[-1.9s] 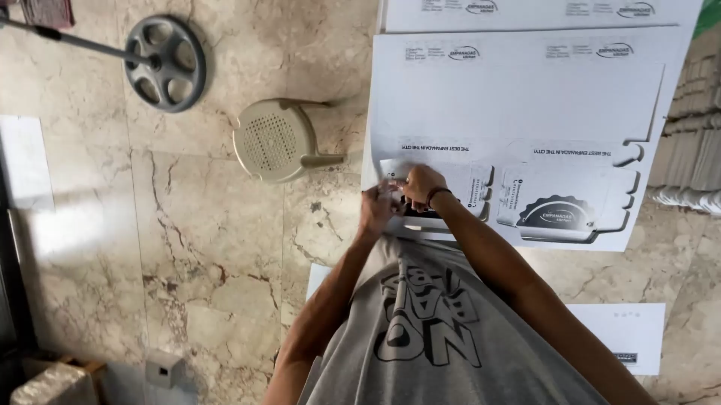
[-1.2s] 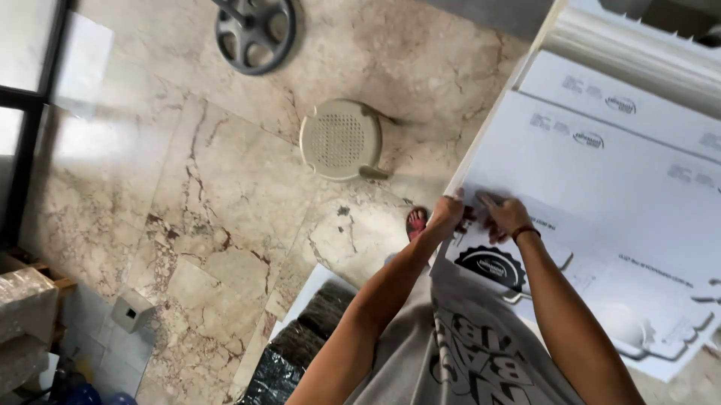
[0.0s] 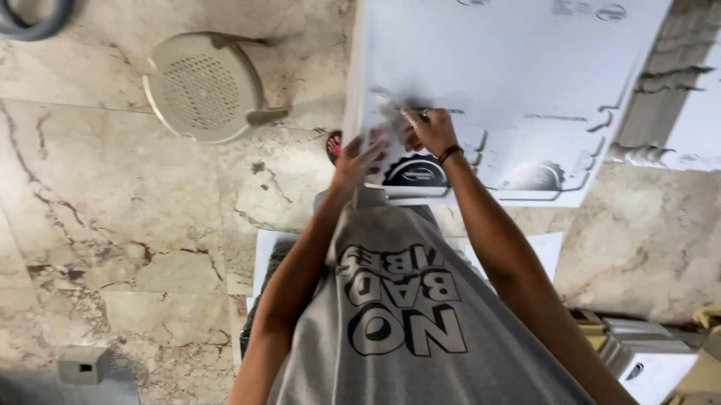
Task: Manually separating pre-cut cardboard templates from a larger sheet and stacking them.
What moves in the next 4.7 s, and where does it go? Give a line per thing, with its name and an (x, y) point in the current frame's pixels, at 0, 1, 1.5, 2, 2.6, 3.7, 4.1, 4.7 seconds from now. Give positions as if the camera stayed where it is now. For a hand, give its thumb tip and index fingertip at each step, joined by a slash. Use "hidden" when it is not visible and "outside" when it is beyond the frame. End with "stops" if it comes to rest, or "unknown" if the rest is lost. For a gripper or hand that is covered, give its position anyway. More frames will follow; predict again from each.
large white die-cut cardboard sheet: (496, 84) (479, 91) (488, 95) (481, 96) (477, 93) (476, 97) (472, 104) (494, 93)
left hand: (371, 134)/(379, 134) (395, 156)/(364, 135) (463, 126)/(462, 64) (458, 117)/(462, 60) (483, 124)/(470, 147) (480, 125)/(486, 137) (488, 124)/(500, 141) (543, 106)/(549, 149)
right hand: (398, 112)/(402, 133) (470, 160)/(479, 175) (491, 141)/(497, 162) (492, 133)/(478, 148) (490, 139)/(476, 152) (521, 128)/(519, 142) (510, 132)/(508, 148) (512, 117)/(519, 130)

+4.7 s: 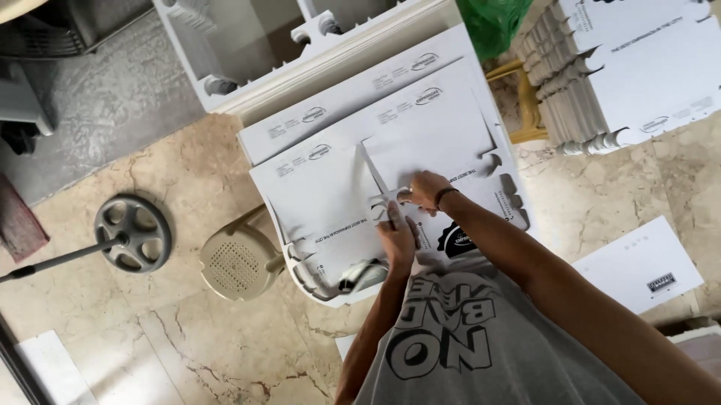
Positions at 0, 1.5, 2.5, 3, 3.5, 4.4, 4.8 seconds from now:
large white die-cut cardboard sheet: (389, 186) (389, 186) (453, 199) (398, 196) (380, 185) (373, 164) (373, 165)
left hand: (391, 203)/(416, 230) (384, 122)/(369, 95) (300, 247)/(306, 227) (390, 284)/(399, 275) (319, 293)/(307, 290) (505, 194)/(476, 153) (494, 190)/(480, 143)
right hand: (399, 204)/(417, 207) (441, 245)/(436, 248) (587, 276)/(584, 256) (337, 191)/(332, 139) (508, 199)/(538, 186) (510, 207)/(511, 197) (515, 204)/(517, 201)

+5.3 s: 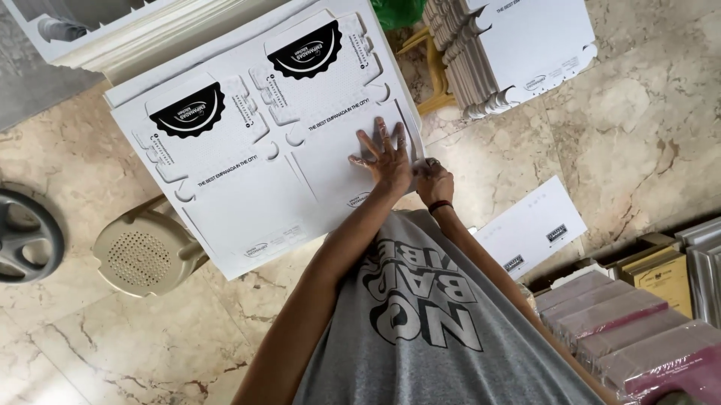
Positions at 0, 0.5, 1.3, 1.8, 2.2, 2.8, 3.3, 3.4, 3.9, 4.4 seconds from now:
large white die-cut cardboard sheet: (276, 135) (275, 135) (278, 131) (279, 123) (282, 138) (289, 146) (291, 137) (295, 141) (295, 145) (301, 146)
left hand: (410, 171)/(399, 127) (403, 171)/(398, 123) (401, 171)/(397, 125) (383, 183)/(391, 136) (356, 193)/(369, 164) (348, 210)/(364, 166) (345, 203)/(367, 161) (349, 203)/(368, 158) (352, 205)/(367, 156) (346, 178)/(368, 164)
right hand: (424, 168)/(425, 163) (421, 173)/(425, 170) (416, 170)/(423, 174) (402, 179)/(417, 188) (423, 173)/(413, 196) (363, 200)/(370, 204) (348, 217)/(349, 225) (339, 219)/(341, 224) (332, 217)/(337, 210) (362, 222)/(349, 212)

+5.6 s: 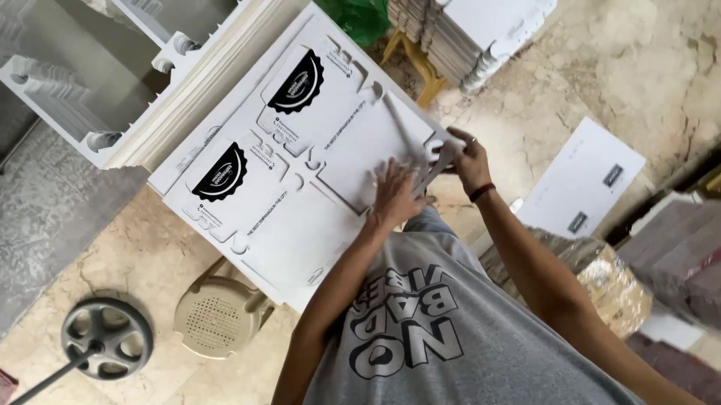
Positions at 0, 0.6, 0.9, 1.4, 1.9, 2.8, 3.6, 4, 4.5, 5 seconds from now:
white box template with black logo: (349, 129) (358, 125) (367, 124) (484, 51) outside outside stops
left hand: (427, 195)/(419, 165) (421, 187)/(407, 175) (396, 191)/(379, 183) (426, 185)/(411, 167) (451, 188)/(448, 189) (342, 277)/(346, 300) (314, 252)/(273, 250) (336, 220)/(288, 207) (357, 226)/(326, 193) (348, 229)/(328, 191)
right hand: (444, 139)/(447, 129) (414, 154)/(411, 172) (427, 133)/(431, 127) (557, 30)/(555, 22) outside (448, 169)/(444, 169) (358, 216)/(353, 223) (362, 227)/(364, 217) (365, 218)/(374, 231) (344, 230)/(358, 252)

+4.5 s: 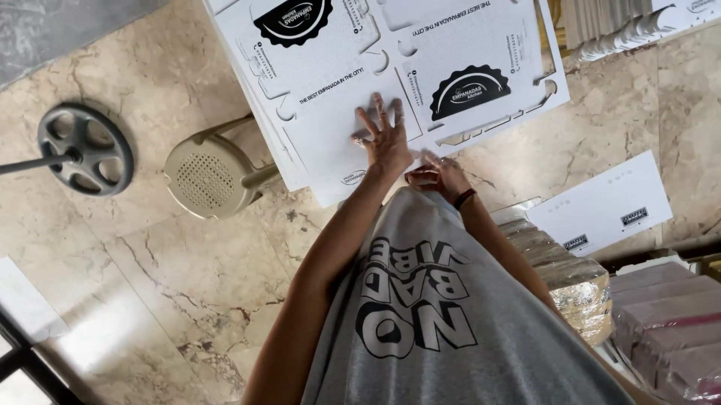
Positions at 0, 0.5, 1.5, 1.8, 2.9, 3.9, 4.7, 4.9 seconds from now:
large white die-cut cardboard sheet: (392, 56) (392, 66) (408, 92) (403, 80) (386, 49) (393, 48) (397, 43) (395, 38)
left hand: (410, 153)/(397, 102) (396, 152)/(398, 101) (334, 178)/(357, 134) (323, 174)/(356, 138) (306, 153)/(267, 135) (284, 139)/(270, 99) (230, 110)/(220, 62) (254, 126)/(245, 89)
right hand: (425, 148)/(424, 166) (403, 149)/(403, 179) (346, 187)/(348, 203) (340, 196)/(332, 201) (564, 84)/(574, 90) outside outside outside

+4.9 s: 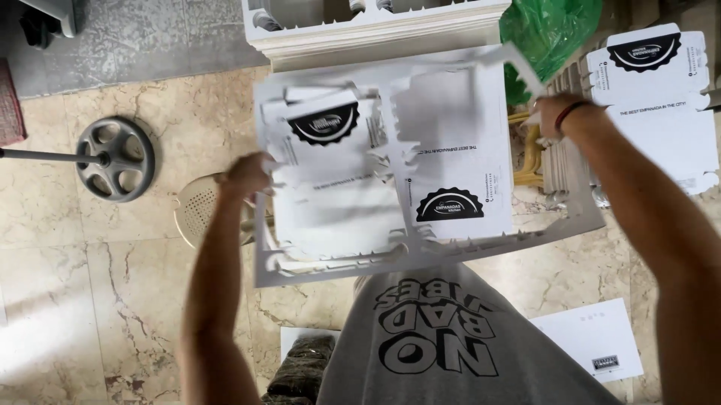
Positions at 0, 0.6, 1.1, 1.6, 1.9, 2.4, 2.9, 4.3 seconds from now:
large white die-cut cardboard sheet: (397, 158) (407, 151) (412, 118) outside outside outside (354, 17) (354, 17)
white box templates with black logo: (332, 180) (332, 180) (332, 180) (332, 180) (332, 180) (332, 180) (332, 180) (309, 200)
left hand: (269, 191)/(273, 162) (278, 192)/(284, 158) (254, 162)/(264, 121) outside outside outside (252, 40)/(226, 18) (263, 220)/(260, 210)
right hand: (556, 138)/(537, 112) (573, 141)/(548, 115) (629, 110)/(601, 70) outside outside outside (504, 28)/(518, 22) (359, 219)/(366, 194)

